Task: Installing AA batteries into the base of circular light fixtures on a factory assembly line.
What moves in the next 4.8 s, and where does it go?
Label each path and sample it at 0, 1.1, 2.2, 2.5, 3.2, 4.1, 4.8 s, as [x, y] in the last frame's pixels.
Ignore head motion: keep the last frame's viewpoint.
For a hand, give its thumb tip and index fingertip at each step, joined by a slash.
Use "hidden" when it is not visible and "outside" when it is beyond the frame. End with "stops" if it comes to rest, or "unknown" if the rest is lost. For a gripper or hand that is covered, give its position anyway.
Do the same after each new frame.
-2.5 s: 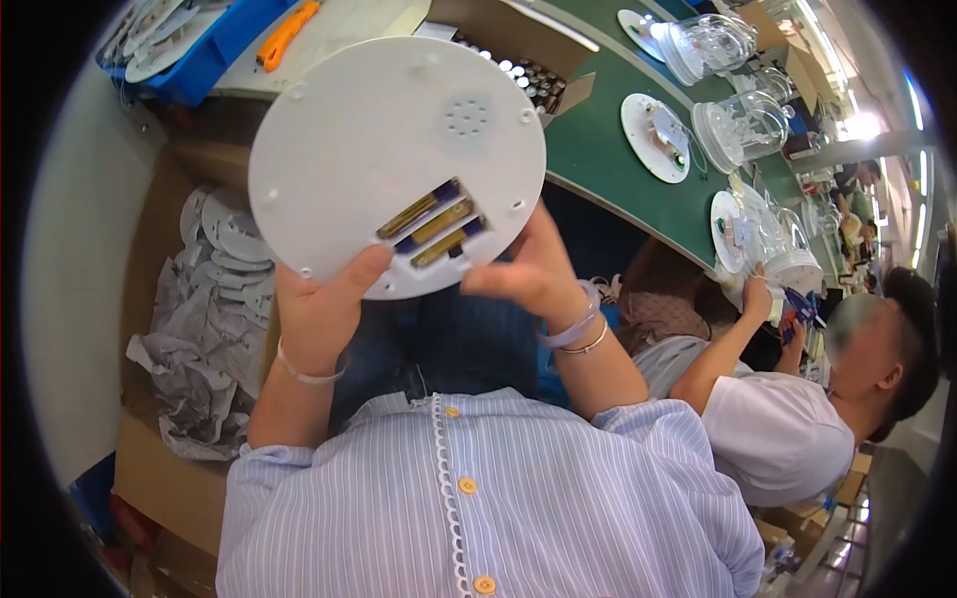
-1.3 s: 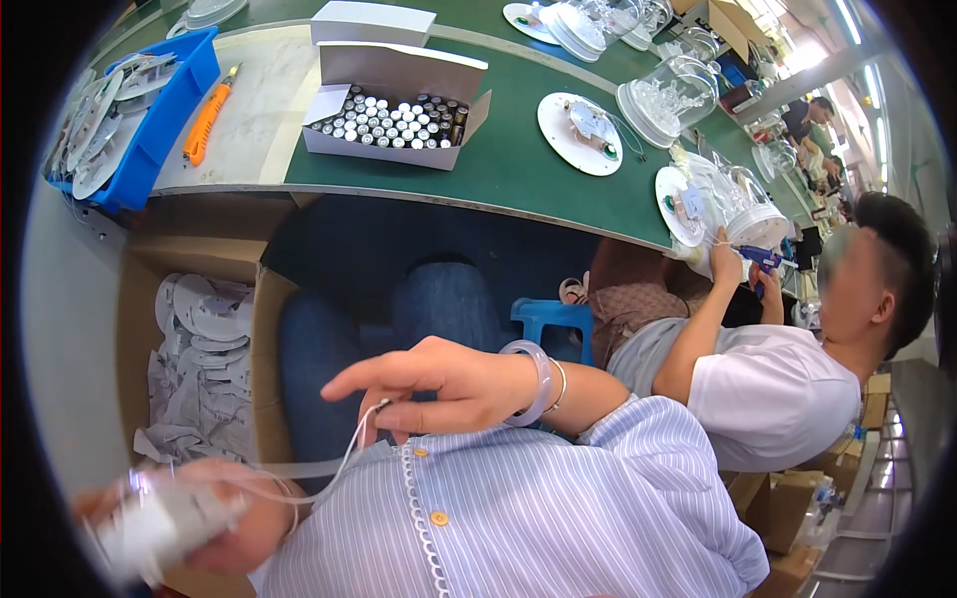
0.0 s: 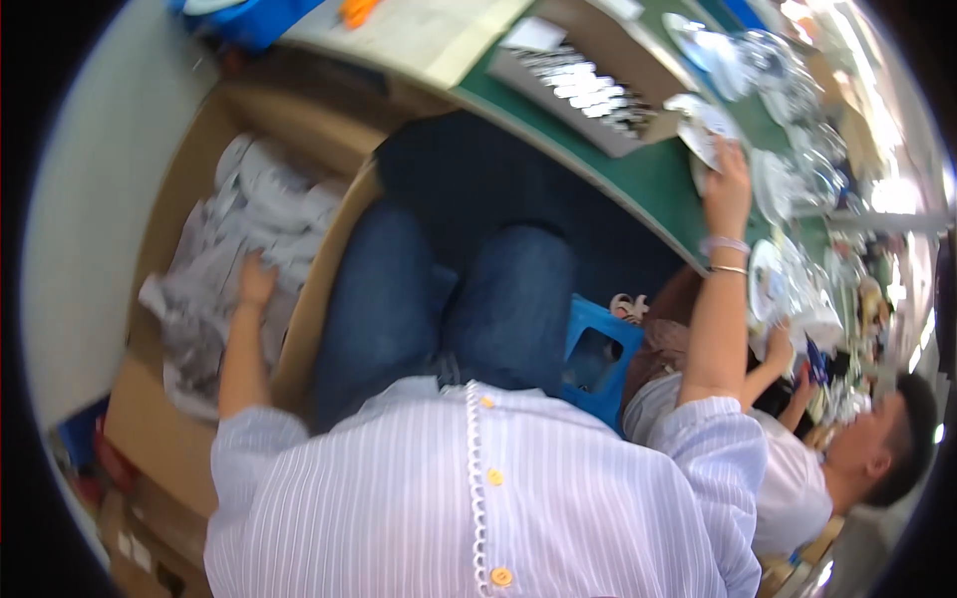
round white light base: hidden [265, 201] [513, 202] [516, 241] [508, 235] [499, 232] [500, 265]
gold and blue AA battery: hidden hidden [618, 239] [615, 257] [557, 211] [520, 181] [499, 211]
left hand: [276, 267]/[261, 249] [242, 227]/[242, 219] [478, 292]/[503, 256] [469, 222]/[476, 181] [495, 229]/[495, 210] [480, 221]/[480, 196] [475, 206]/[481, 193]
right hand: [718, 168]/[716, 134] [604, 72]/[607, 60] [614, 177]/[592, 195] [600, 210]/[590, 220] [546, 214]/[552, 192] [528, 209]/[531, 167] [542, 221]/[532, 206]

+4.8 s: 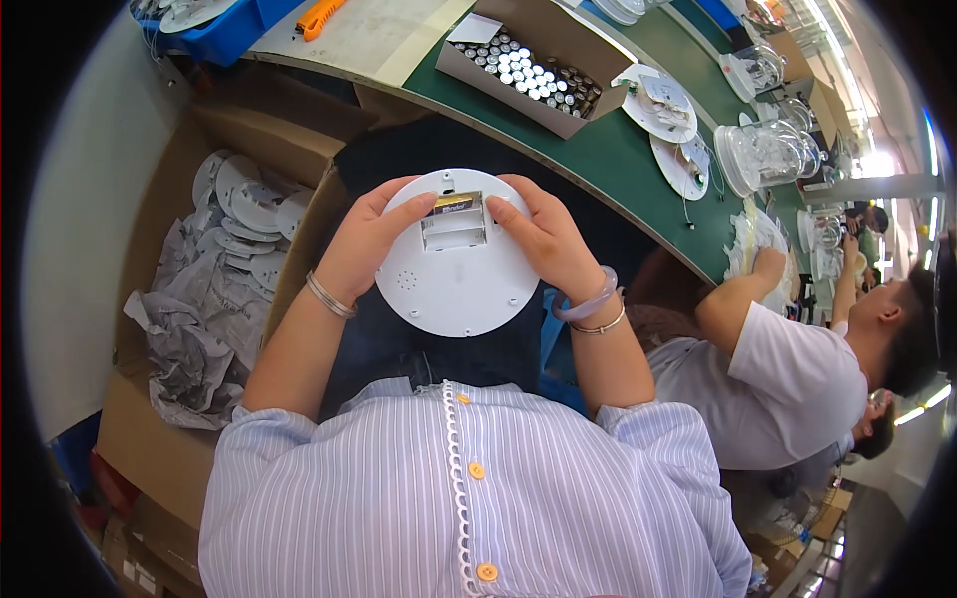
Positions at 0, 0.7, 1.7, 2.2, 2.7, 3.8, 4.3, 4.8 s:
round white light base: [458, 253] [449, 235] [456, 204] [443, 198] [445, 206] [437, 195] [431, 197] [422, 178]
gold and blue AA battery: [453, 200] [439, 186] [437, 155] [422, 158] [421, 162] [410, 151] [399, 153] [383, 157]
gold and blue AA battery: hidden hidden [453, 163] [440, 168] [436, 156] [415, 169] [405, 172] [400, 159]
left hand: [428, 197]/[435, 186] [417, 194]/[420, 187] [402, 149]/[426, 153] [420, 178]/[419, 156] [389, 159]/[411, 157] [380, 151]/[395, 149] [371, 160]/[386, 157] [388, 172]/[377, 154]
right hand: [494, 205]/[486, 193] [533, 66]/[539, 63] [473, 157]/[471, 144] [468, 184]/[478, 123] [462, 173]/[443, 135] [446, 133]/[468, 99] [541, 48]/[549, 54] [422, 156]/[439, 154]

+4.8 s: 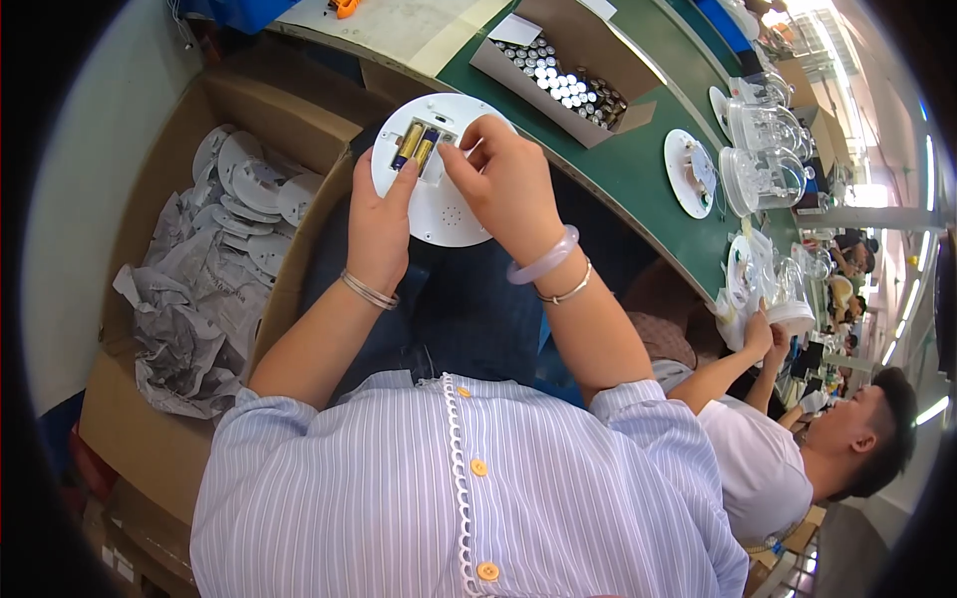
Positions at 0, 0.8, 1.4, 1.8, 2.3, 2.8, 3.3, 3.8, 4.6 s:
round white light base: [444, 170] [456, 191] [452, 198] [319, 214] [190, 267] [203, 278] [180, 309] [195, 374] [615, 230]
gold and blue AA battery: [407, 145] [419, 154] [413, 153] hidden hidden hidden hidden hidden [574, 201]
gold and blue AA battery: [423, 149] [432, 163] [425, 164] hidden hidden hidden hidden hidden [593, 220]
gold and blue AA battery: [456, 154] [443, 177] [439, 174] hidden hidden hidden hidden hidden [612, 236]
left hand: [412, 161]/[399, 142] [429, 174]/[422, 150] [423, 189]/[410, 147] [313, 179]/[410, 165] [214, 205]/[323, 134] [205, 221]/[299, 134] [144, 293]/[232, 152] [142, 305]/[207, 173] [483, 272]/[480, 174]
right hand: [452, 149]/[467, 149] [503, 157]/[507, 143] [539, 160]/[517, 140] [446, 276]/[417, 231] [454, 317]/[441, 327] [487, 252]/[458, 269] [452, 293]/[419, 289] [410, 293]/[382, 287] [690, 263]/[691, 229]

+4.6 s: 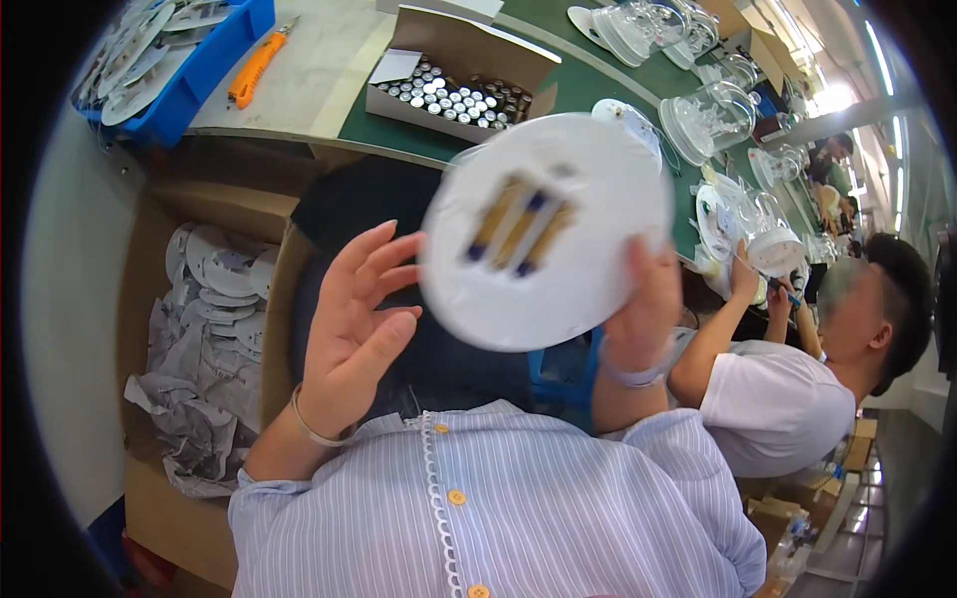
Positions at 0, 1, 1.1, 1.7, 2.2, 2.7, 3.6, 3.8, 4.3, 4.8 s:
round white light base: [544, 232] [614, 106] stops
round white light base: [266, 272] [266, 272] [266, 272] [270, 270] [178, 256] [321, 261] [398, 262] [399, 267] stops
gold and blue AA battery: hidden hidden hidden hidden [522, 51] [410, 239] [466, 249] [459, 252] [442, 274] [437, 268]
left hand: [407, 321]/[385, 227] [279, 308]/[282, 288] [283, 307]/[285, 288] [277, 298]/[278, 286] [165, 277]/[171, 265] [345, 287]/[330, 266] [369, 266]/[369, 242] [376, 272]/[374, 245] [376, 256]/[390, 248] [367, 250]/[384, 241]
right hand: [631, 243]/[627, 205] [636, 114]/[643, 92] [631, 113]/[638, 90] [464, 90]/[470, 86] [545, 40]/[518, 37] [403, 204]/[391, 231] [474, 261]/[469, 235] [467, 265]/[459, 245] [473, 279]/[452, 270] [475, 239]/[499, 179]

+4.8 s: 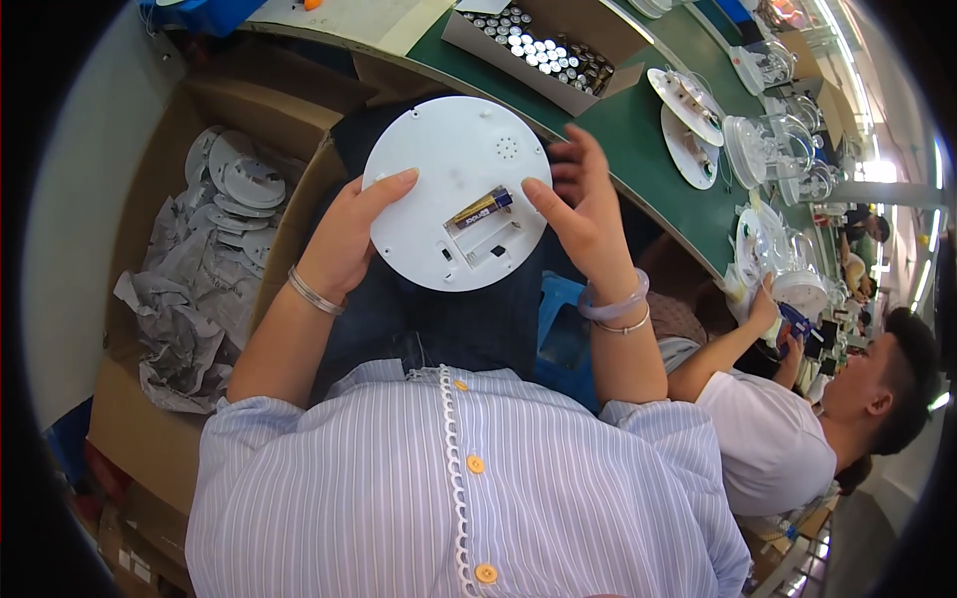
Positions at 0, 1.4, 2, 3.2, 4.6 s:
round white light base: [456, 193] [428, 155] [417, 146] [440, 142] [405, 143]
gold and blue AA battery: [478, 209] [439, 168] [438, 150] [441, 161] [412, 153]
gold and blue AA battery: hidden [554, 40] [468, 166] [447, 181] [415, 170]
left hand: [410, 172]/[427, 171] [389, 166]/[394, 147] [395, 171]/[407, 153] [415, 186]/[407, 148] [368, 167]/[391, 154]
right hand: [525, 189]/[562, 136] [553, 35]/[558, 29] [470, 177]/[469, 155] [495, 183]/[485, 165] [442, 176]/[456, 146]

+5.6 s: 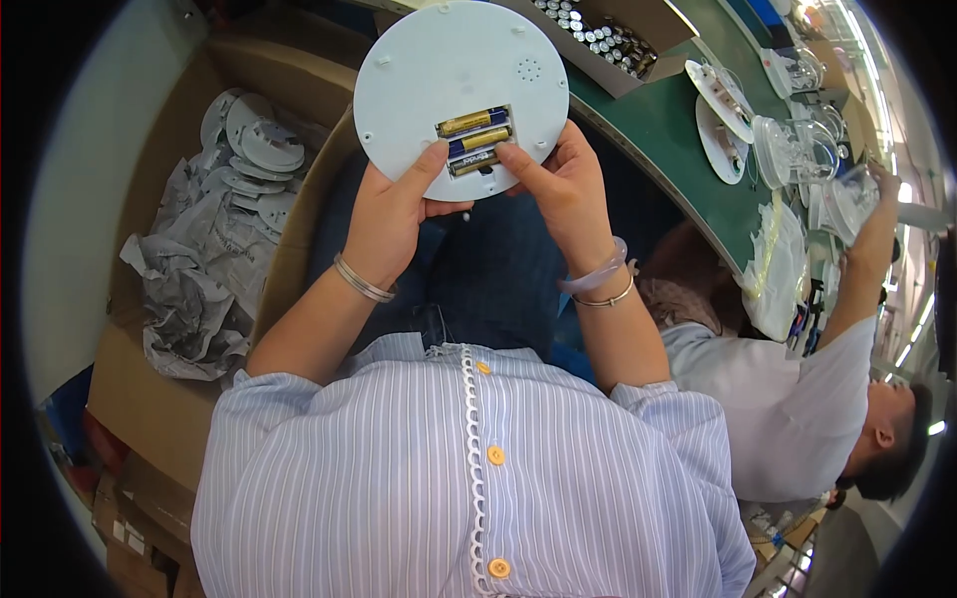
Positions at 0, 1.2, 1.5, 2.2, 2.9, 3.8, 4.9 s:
round white light base: [461, 102] [103, 171] [119, 522] [146, 376] [746, 124] [729, 119] hidden
gold and blue AA battery: [473, 121] [118, 215] hidden hidden [742, 130] hidden hidden
gold and blue AA battery: [478, 141] [156, 211] hidden hidden [732, 138] hidden hidden
gold and blue AA battery: [474, 161] [197, 211] hidden hidden [722, 144] hidden hidden
left hand: [435, 142]/[447, 127] [136, 286]/[120, 213] unknown
right hand: [504, 148]/[516, 122] [511, 242]/[465, 236] [482, 323]/[424, 229] [515, 297]/[493, 184] [746, 178]/[730, 155] [721, 112]/[727, 93] [622, 44]/[615, 27]

